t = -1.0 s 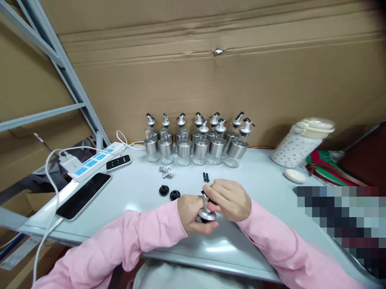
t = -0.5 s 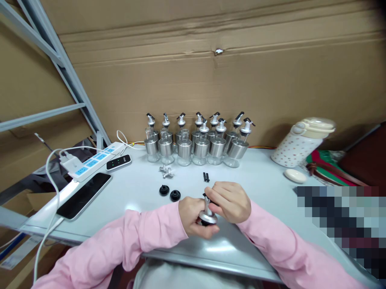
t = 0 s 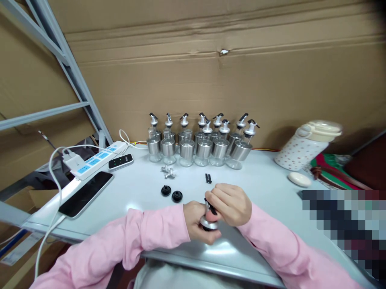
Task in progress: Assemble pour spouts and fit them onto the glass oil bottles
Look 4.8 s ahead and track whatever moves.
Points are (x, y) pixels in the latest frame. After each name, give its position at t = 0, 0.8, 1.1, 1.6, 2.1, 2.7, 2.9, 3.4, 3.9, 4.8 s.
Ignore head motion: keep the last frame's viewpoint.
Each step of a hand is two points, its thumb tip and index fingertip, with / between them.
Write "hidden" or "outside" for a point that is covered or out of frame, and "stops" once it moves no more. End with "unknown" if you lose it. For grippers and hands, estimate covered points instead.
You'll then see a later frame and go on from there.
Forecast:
silver spout body: (209, 222) (209, 218) (206, 218) (207, 225) (207, 225) (207, 225) (208, 225) (205, 221) (206, 218) (205, 214)
black spout lever: (210, 207) (209, 201) (238, 166) (212, 174) stops
left hand: (218, 236)/(202, 227) (218, 237)/(208, 229) (213, 233)/(208, 223) (216, 244)/(203, 226) (217, 247)/(202, 225) (217, 246)/(200, 226) (217, 245)/(199, 226) (219, 248)/(200, 224) (215, 242)/(202, 221) (213, 236)/(204, 222)
right hand: (211, 218)/(207, 203) (214, 207)/(211, 207) (244, 162)/(244, 178) (220, 171)/(222, 178) (218, 181)/(214, 182) (213, 179)/(210, 182) (212, 180)/(209, 181) (211, 180)/(209, 182) (216, 182)/(210, 179) (213, 180)/(207, 178)

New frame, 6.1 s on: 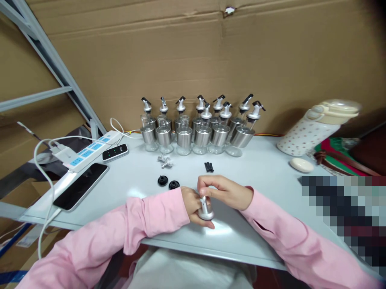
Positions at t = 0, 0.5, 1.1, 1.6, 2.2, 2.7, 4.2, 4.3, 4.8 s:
silver spout body: (205, 210) (202, 200) (202, 207) stops
small black spout tip: (204, 197) (208, 183) (213, 170) (215, 183) (216, 184) (218, 181) (213, 182) (212, 183) (215, 180)
left hand: (216, 230)/(201, 214) (211, 212)/(196, 208) (213, 223)/(202, 210) stops
right hand: (200, 189)/(207, 197) (199, 182)/(207, 193) (214, 171)/(211, 171) (215, 179)/(219, 184) (221, 185)/(217, 186) (224, 184)/(219, 183) (210, 188)/(202, 183) (210, 188)/(203, 185) (215, 186)/(210, 182)

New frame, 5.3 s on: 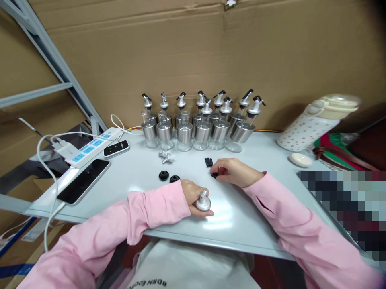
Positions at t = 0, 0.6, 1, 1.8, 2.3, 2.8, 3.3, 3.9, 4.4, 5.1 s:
silver spout body: (203, 201) (203, 200) (203, 196) (193, 176) (190, 175) (195, 177) (195, 172) (194, 167) (197, 173) (198, 176)
black spout stopper: hidden hidden hidden (198, 181) (196, 179) (205, 176) (203, 172) (202, 169) (203, 172) (205, 176)
left hand: (213, 216)/(200, 202) (214, 216)/(202, 202) (215, 214)/(202, 202) (200, 185)/(193, 192) (197, 183)/(196, 187) (196, 183)/(195, 185) (194, 178)/(196, 174) (192, 170)/(200, 166) (194, 177)/(194, 181) (195, 180)/(197, 182)
right hand: (218, 177)/(211, 174) (217, 178)/(211, 176) (217, 170)/(210, 174) (195, 191)/(203, 181) (198, 187)/(200, 182) (212, 178)/(202, 174) (212, 174)/(205, 169) (208, 172)/(205, 166) (210, 171)/(206, 170) (210, 174)/(207, 172)

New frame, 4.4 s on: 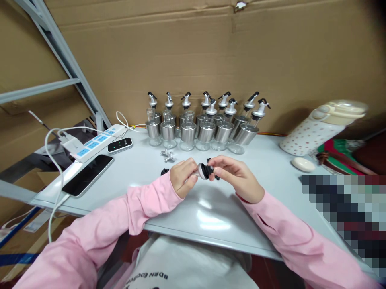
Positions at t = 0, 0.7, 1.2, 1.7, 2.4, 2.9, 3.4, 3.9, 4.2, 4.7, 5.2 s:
silver spout body: (200, 171) (201, 174) (200, 174) (201, 175) (201, 177) (204, 172) (211, 174) (207, 172) (201, 172) (189, 175) (156, 140)
black spout stopper: (207, 171) (208, 174) (207, 174) (208, 176) (208, 178) (210, 173) (218, 176) (213, 174) (207, 174) (195, 177) (192, 160)
left hand: (198, 175)/(197, 179) (198, 179)/(200, 180) (198, 178)/(199, 180) (198, 179)/(198, 182) (200, 177)/(198, 186) (204, 177)/(200, 181) (205, 185)/(202, 172) (205, 172)/(197, 174) (199, 169)/(192, 176) (192, 170)/(177, 178) (150, 136)/(147, 142)
right hand: (213, 169)/(209, 168) (214, 172)/(211, 171) (214, 173)/(210, 172) (214, 173)/(212, 173) (213, 178)/(213, 179) (211, 172)/(213, 176) (215, 164)/(220, 187) (208, 161)/(212, 180) (206, 168)/(207, 185) (194, 179)/(201, 188) (195, 163)/(198, 162)

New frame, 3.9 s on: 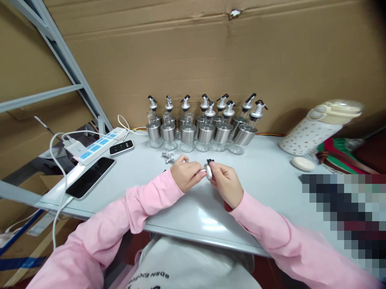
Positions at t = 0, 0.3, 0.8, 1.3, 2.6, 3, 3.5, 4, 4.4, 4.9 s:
silver spout body: (207, 172) (201, 172) (189, 175) (157, 142) (171, 156) hidden hidden hidden hidden hidden
black spout stopper: (212, 173) (206, 174) (195, 177) (194, 161) (178, 173) (173, 176) stops
glass oil bottle with steel sleeve: (206, 134) (206, 134) (206, 134) (206, 134) (206, 134) (206, 134) (206, 134) (209, 129) (205, 186) (201, 188)
silver pour spout with black lever: (210, 110) (210, 110) (210, 110) (210, 110) (210, 110) (210, 110) (209, 110) (226, 99) (214, 152) (208, 164)
left hand: (205, 172)/(197, 175) (199, 169)/(193, 176) (192, 170)/(178, 178) (151, 138)/(149, 144) (168, 178)/(173, 158) (182, 192)/(177, 176) (176, 193)/(178, 166) (185, 210)/(191, 195) (208, 213)/(196, 170) (210, 208)/(198, 168)
right hand: (208, 162)/(212, 180) (205, 168)/(207, 185) (194, 179)/(201, 188) (195, 164)/(198, 162) (185, 169)/(177, 170) (182, 177)/(174, 177) (209, 116)/(214, 107) (228, 92)/(222, 88) (216, 149)/(202, 140) (204, 175)/(199, 154)

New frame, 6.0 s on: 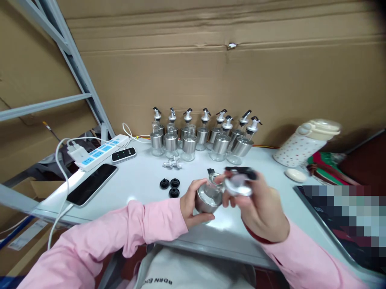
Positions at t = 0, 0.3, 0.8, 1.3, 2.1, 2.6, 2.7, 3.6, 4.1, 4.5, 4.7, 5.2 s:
glass oil bottle with steel sleeve: (209, 197) (215, 194) (206, 145) stops
silver pour spout with black lever: (239, 182) (227, 157) (211, 122) (212, 129) (202, 183) (201, 184) (202, 182) (200, 189) (196, 191) (200, 202) (199, 204) (206, 210)
left hand: (214, 221)/(205, 180) (212, 218)/(200, 173) (205, 207)/(207, 184) (204, 203)/(203, 183) (200, 184)/(204, 190) (200, 184)/(199, 191) (200, 184)/(196, 192) (208, 199)/(203, 199) (212, 205)/(205, 197) (211, 215)/(202, 222) (212, 221)/(201, 221) (214, 218)/(201, 229)
right hand: (236, 198)/(226, 176) (222, 168)/(217, 156) (207, 127)/(208, 121) (209, 134)/(210, 127) (202, 176)/(199, 178) (200, 184)/(198, 181) (202, 182)/(200, 180) (201, 187)/(201, 180) (199, 193)/(195, 187) (203, 198)/(194, 200) (201, 200)/(199, 205) (199, 185)/(206, 207)

